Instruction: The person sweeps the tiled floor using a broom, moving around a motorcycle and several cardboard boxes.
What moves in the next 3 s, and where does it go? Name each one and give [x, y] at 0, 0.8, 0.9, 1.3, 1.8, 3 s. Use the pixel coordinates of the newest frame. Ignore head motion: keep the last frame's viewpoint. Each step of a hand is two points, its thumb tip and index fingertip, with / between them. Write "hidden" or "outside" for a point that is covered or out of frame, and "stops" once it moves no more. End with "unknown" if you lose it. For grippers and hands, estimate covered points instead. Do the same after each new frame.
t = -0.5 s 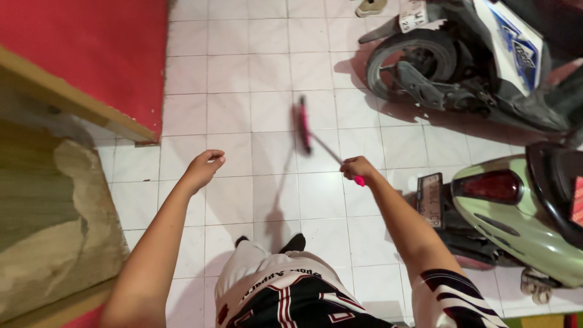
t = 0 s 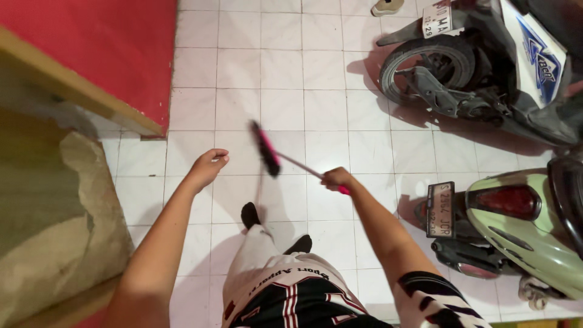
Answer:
pink broom with black bristles: [278, 156] [234, 113] [202, 117] [213, 127] [323, 118] [288, 43]
left hand: [228, 158]/[227, 154] [182, 130]/[184, 129] [172, 134]/[174, 133] [157, 140]/[159, 138] [169, 118]/[172, 116] [160, 98]/[160, 101]
right hand: [322, 181]/[323, 183] [286, 149]/[289, 146] [258, 148]/[262, 145] [263, 145]/[262, 148] [323, 151]/[325, 156] [299, 81]/[301, 85]

